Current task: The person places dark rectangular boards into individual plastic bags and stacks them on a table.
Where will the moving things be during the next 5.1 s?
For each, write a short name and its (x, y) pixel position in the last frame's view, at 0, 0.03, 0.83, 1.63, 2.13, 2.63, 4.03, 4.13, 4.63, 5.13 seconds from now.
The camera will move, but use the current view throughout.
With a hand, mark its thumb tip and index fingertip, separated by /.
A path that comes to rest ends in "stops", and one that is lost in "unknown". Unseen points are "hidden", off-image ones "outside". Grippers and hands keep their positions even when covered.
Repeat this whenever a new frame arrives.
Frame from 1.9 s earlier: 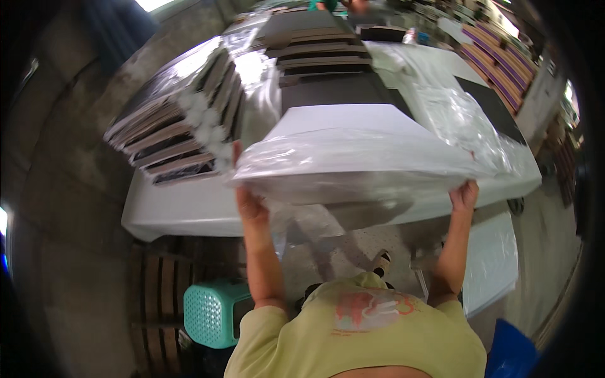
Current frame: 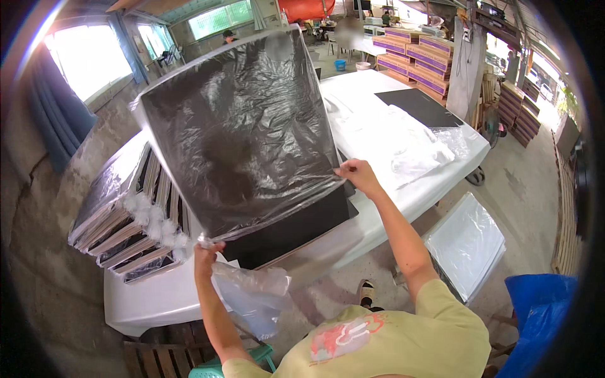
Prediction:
dark rectangular board with white underside: (248, 146) (250, 151) (302, 253) (321, 241) (322, 251) (326, 257) (466, 247) (467, 246) (460, 252) (460, 252)
clear plastic bag: (242, 134) (244, 139) (300, 242) (320, 234) (321, 246) (325, 255) (467, 244) (468, 244) (461, 250) (461, 250)
crumpled clear plastic bag: (249, 295) (251, 295) (253, 327) (274, 328) (271, 335) (271, 348) (415, 280) (424, 273) (364, 249) (324, 276)
left hand: (221, 244)/(216, 242) (223, 244)/(218, 243) (253, 325)/(250, 323) (327, 296)/(323, 280) (243, 319)/(238, 309) (259, 342)/(262, 342) (417, 259)/(417, 258) (420, 255)/(420, 254) (372, 255)/(370, 250) (329, 268)/(326, 261)
right hand: (337, 169)/(342, 167) (338, 170)/(343, 169) (391, 259)/(394, 262) (396, 278)/(398, 277) (404, 299)/(407, 295) (395, 306)/(394, 305) (462, 305)/(469, 301) (459, 289)/(466, 282) (378, 245)/(378, 248) (333, 253)/(332, 252)

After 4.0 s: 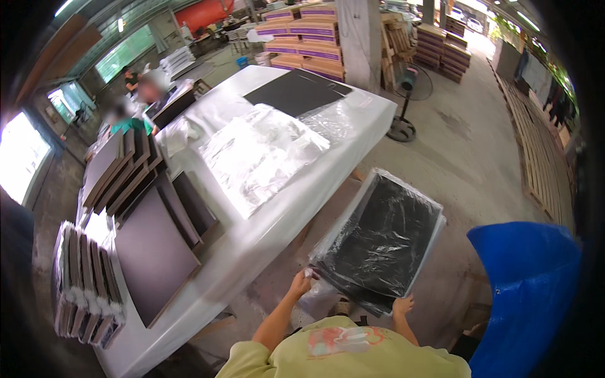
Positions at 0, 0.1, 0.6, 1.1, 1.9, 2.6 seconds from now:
dark rectangular board with white underside: (378, 241) (377, 241) (363, 256) stops
clear plastic bag: (378, 238) (378, 239) (363, 254) stops
crumpled clear plastic bag: (317, 296) (313, 294) (201, 304) (177, 331) stops
left hand: (311, 274)/(314, 270) (300, 278)/(306, 273) (208, 309)/(211, 303) (174, 326)/(176, 319) (172, 325)/(170, 320) (151, 324)/(157, 326)
right hand: (399, 298)/(409, 291) (382, 290)/(390, 279) (208, 301)/(213, 301) (172, 314)/(173, 312) (164, 318)/(165, 314) (173, 307)/(167, 294)

